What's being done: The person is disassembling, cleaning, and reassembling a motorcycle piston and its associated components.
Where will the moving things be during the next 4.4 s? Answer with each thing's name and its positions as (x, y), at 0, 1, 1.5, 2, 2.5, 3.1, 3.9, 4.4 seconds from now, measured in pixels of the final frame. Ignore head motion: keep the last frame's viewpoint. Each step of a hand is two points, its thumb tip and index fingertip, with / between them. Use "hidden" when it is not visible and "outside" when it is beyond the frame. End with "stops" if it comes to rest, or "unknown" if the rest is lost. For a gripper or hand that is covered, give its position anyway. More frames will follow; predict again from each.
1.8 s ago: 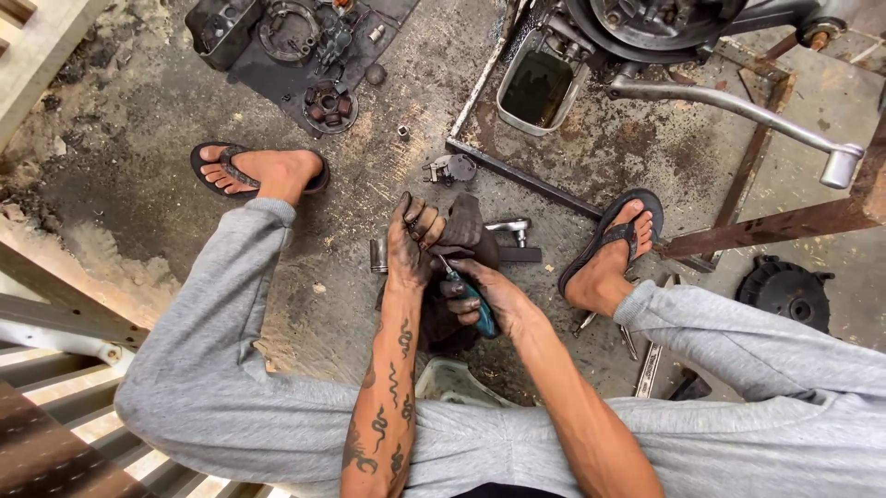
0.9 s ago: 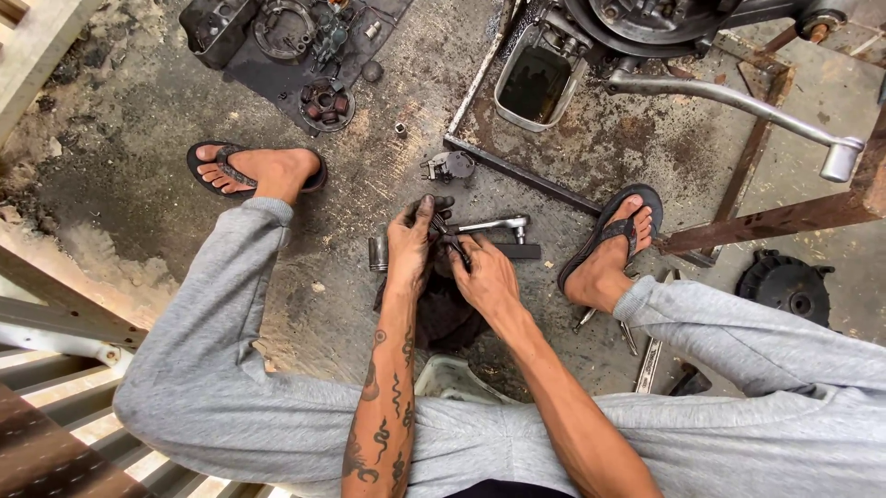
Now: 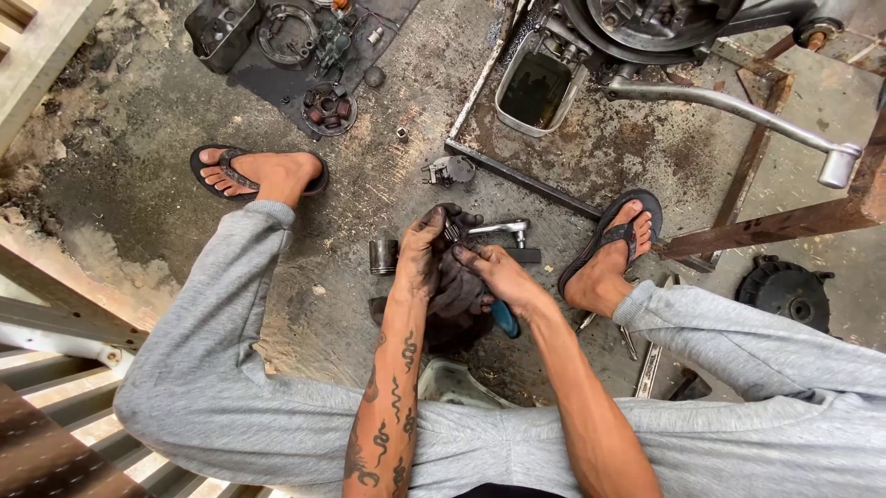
left hand: (442, 208)/(458, 207) (424, 214)/(444, 201) (424, 215)/(438, 205) (425, 215)/(435, 206) (456, 212)/(464, 205) (461, 216)/(463, 206) (418, 210)/(434, 204) (454, 219)/(454, 209)
right hand: (453, 250)/(463, 271) (460, 254)/(463, 268) (456, 257)/(461, 272) (458, 257)/(463, 269) (464, 253)/(468, 252) stops

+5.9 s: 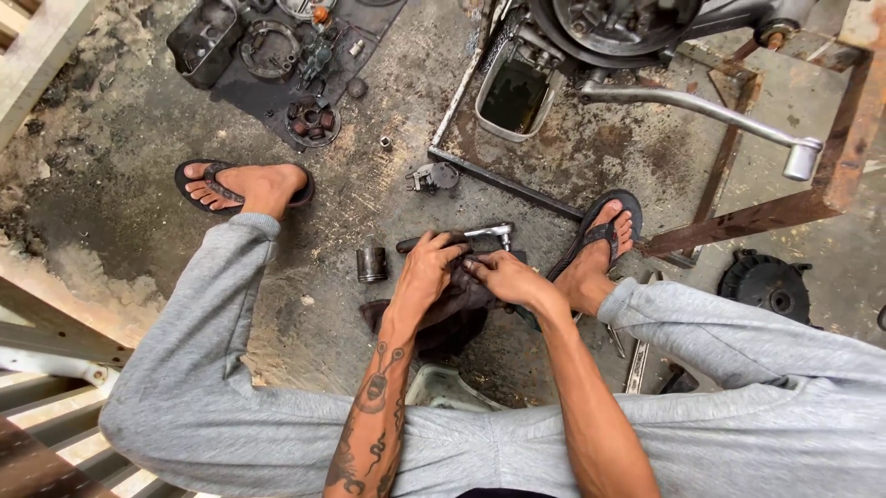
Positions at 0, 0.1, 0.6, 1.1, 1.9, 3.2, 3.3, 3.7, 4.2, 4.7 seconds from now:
dark cleaning rag: (448, 307) (450, 305) (450, 308) (426, 309) (418, 305) (423, 308) (423, 307) (423, 309) (430, 309) (433, 301)
hollow steel piston pin: hidden hidden hidden hidden hidden (381, 209) (383, 206) (382, 199) (424, 222) (443, 226)
left hand: (444, 260)/(466, 255) (445, 254)/(472, 250) (451, 254)/(469, 246) (423, 269)/(438, 262) (421, 184)/(445, 170) (445, 205)/(446, 194) (450, 204)/(447, 192) (450, 203)/(446, 189) (426, 206)/(432, 204) (430, 215)/(438, 221)
right hand: (458, 261)/(461, 265) (465, 261)/(466, 268) (476, 257)/(480, 254) (442, 275)/(442, 279) (461, 248)/(452, 247) (440, 241)/(447, 266) (443, 240)/(450, 269) (441, 245)/(451, 272) (457, 282)/(466, 273) (453, 228)/(463, 221)

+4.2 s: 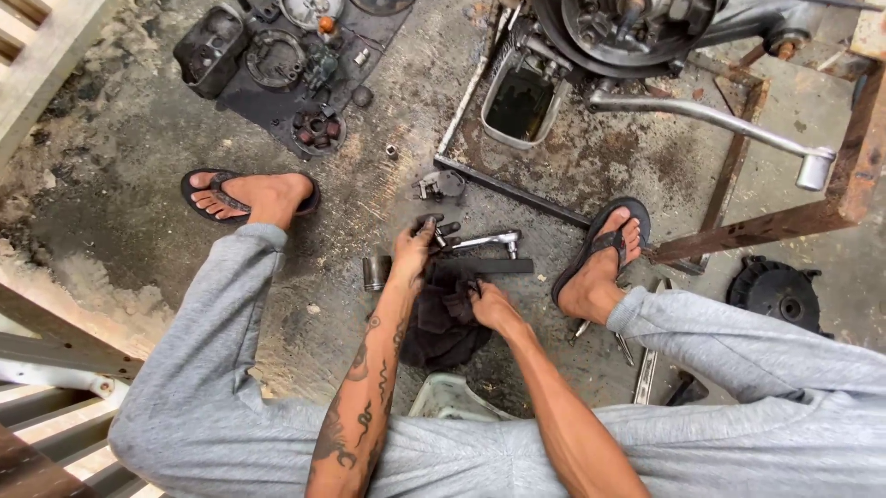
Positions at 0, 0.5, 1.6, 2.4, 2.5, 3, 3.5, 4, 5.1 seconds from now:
metal piston: (375, 273) (375, 273) (389, 247) (432, 230) (436, 236) (424, 232) (418, 235) (423, 237) (431, 236)
dark cleaning rag: (440, 320) (447, 315) (447, 315) (447, 315) (447, 315) (447, 315) (444, 310) (447, 290) (444, 302)
hollow steel piston pin: (439, 235) (458, 238) (463, 253) (540, 265) (549, 269) (543, 261) stops
left hand: (439, 218)/(444, 215) (442, 226)/(449, 231) (411, 258)/(379, 234) (426, 249)/(429, 194) (433, 256)/(436, 198) (426, 227)/(426, 202) (422, 217)/(419, 208) (417, 217)/(421, 215) (457, 233)/(434, 215)
right hand: (467, 292)/(475, 283) (466, 240)/(475, 232) (460, 265)/(469, 258) (535, 268)/(549, 266) (541, 272)/(553, 268) (546, 273)/(557, 264) (469, 279)/(473, 272) (467, 248)/(475, 243) (456, 259)/(468, 240)

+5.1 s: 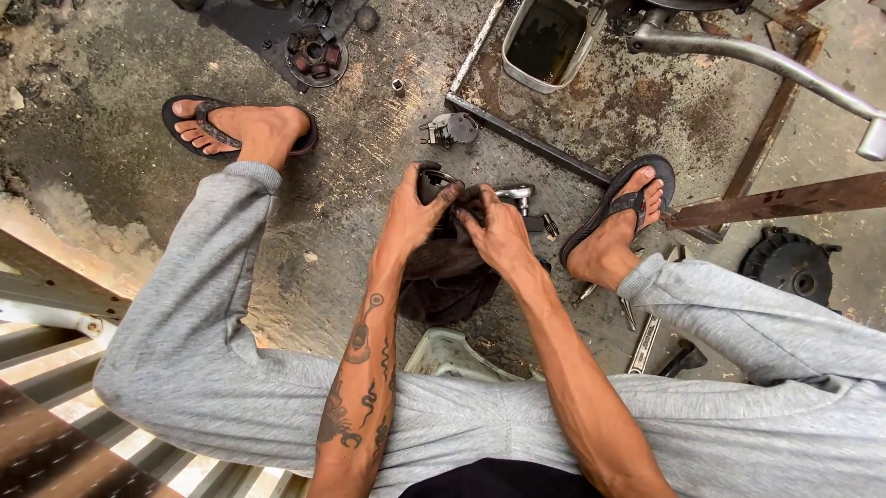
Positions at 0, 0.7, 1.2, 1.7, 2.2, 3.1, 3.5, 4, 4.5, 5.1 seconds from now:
metal piston: (435, 190) (431, 188) (426, 190) (434, 194) (433, 198) (458, 180) (465, 191) (445, 176) (429, 170) (421, 177)
dark cleaning rag: (448, 267) (453, 266) (450, 267) (453, 266) (446, 269) (455, 276) (477, 257) (474, 246) (472, 250) (465, 258)
left hand: (464, 187)/(439, 165) (459, 172)/(437, 162) (444, 164)/(426, 163) (437, 160)/(433, 170) (453, 172)/(433, 190) (471, 209)/(450, 151) (468, 212)/(467, 156) (451, 205)/(439, 143) (433, 201)/(418, 151) (438, 209)/(420, 152)
right hand: (461, 216)/(475, 195) (448, 204)/(453, 194) (453, 204)/(447, 195) (453, 209)/(460, 191) (455, 202)/(461, 197) (480, 192)/(472, 179) (480, 191)/(465, 191) (504, 180)/(493, 172) (468, 190)/(467, 175) (455, 200)/(450, 198)

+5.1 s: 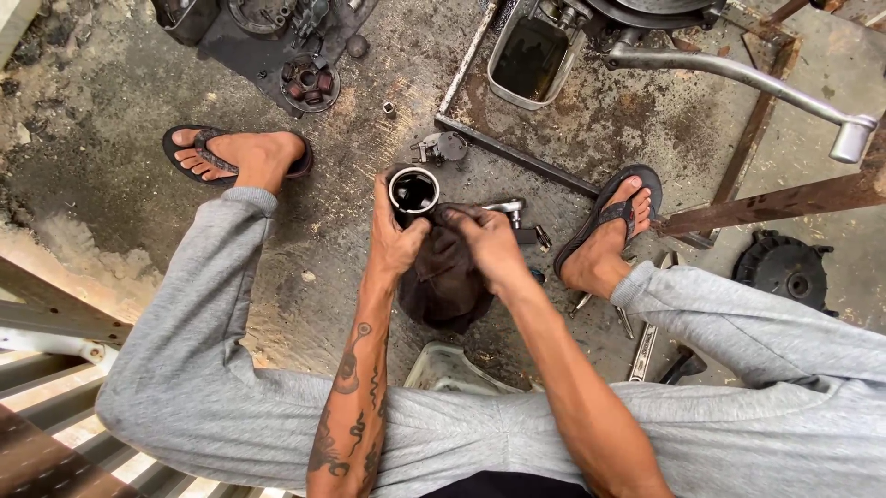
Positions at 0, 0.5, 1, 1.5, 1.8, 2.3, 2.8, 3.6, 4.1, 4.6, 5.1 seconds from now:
metal piston: (413, 195) (411, 201) (439, 195) (417, 197) (413, 193) (412, 192) (409, 189) (439, 195) (440, 196) (424, 203) (413, 206)
dark cleaning rag: (444, 273) (436, 281) (441, 280) (441, 276) (433, 286) (444, 270) (442, 274) (449, 272) (452, 265) (444, 272) (440, 275)
left hand: (430, 226)/(411, 172) (420, 228)/(407, 179) (450, 222)/(431, 173) (424, 226)/(411, 168) (429, 226)/(406, 171) (421, 217)/(392, 167) (429, 216)/(399, 167) (460, 203)/(408, 172) (435, 182)/(430, 182) (405, 176)/(424, 162) (395, 182)/(409, 160)
right hand: (447, 216)/(442, 214) (431, 233)/(423, 226) (447, 212)/(445, 230) (468, 214)/(457, 202) (438, 238)/(438, 224) (475, 207)/(468, 204) (446, 229)/(438, 227) (479, 203)/(472, 203) (496, 201)/(489, 199) (465, 205)/(458, 193) (460, 211)/(459, 198)

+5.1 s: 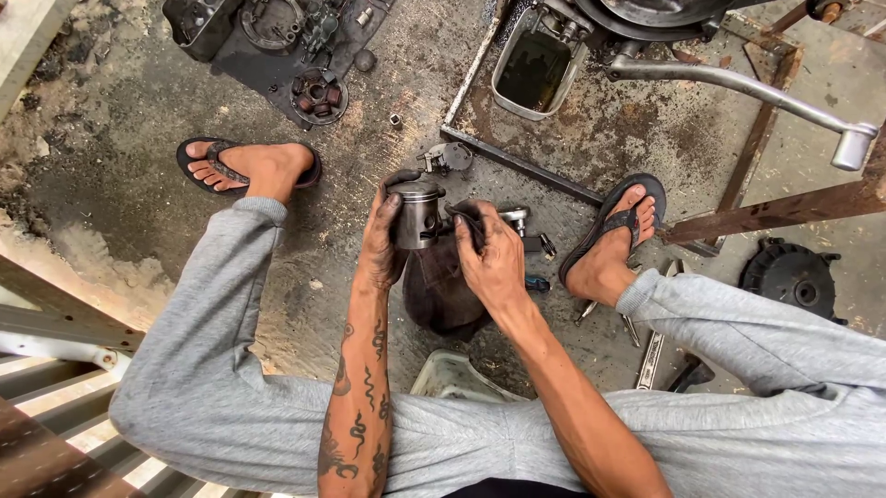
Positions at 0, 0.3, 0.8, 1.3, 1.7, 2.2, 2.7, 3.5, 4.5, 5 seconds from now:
metal piston: (415, 216) (413, 216) (424, 218) (421, 215) (414, 209) (417, 212) (421, 218) (413, 227) (437, 218) (441, 210)
left hand: (398, 193)/(412, 171) (398, 198)/(412, 176) (425, 194)/(423, 173) (419, 189)/(421, 175) (409, 186)/(411, 173) (421, 187)/(415, 169) (430, 197)/(426, 186) (407, 192)/(417, 197) (423, 187)/(424, 185) (436, 185)/(425, 182)
right hand: (461, 221)/(460, 208) (439, 236)/(430, 222) (451, 223)/(452, 213) (440, 225)/(448, 210) (442, 228)/(438, 222) (436, 235)/(438, 212) (445, 230)/(437, 226) (439, 236)/(429, 221) (458, 218)/(465, 217) (453, 224)/(454, 218)

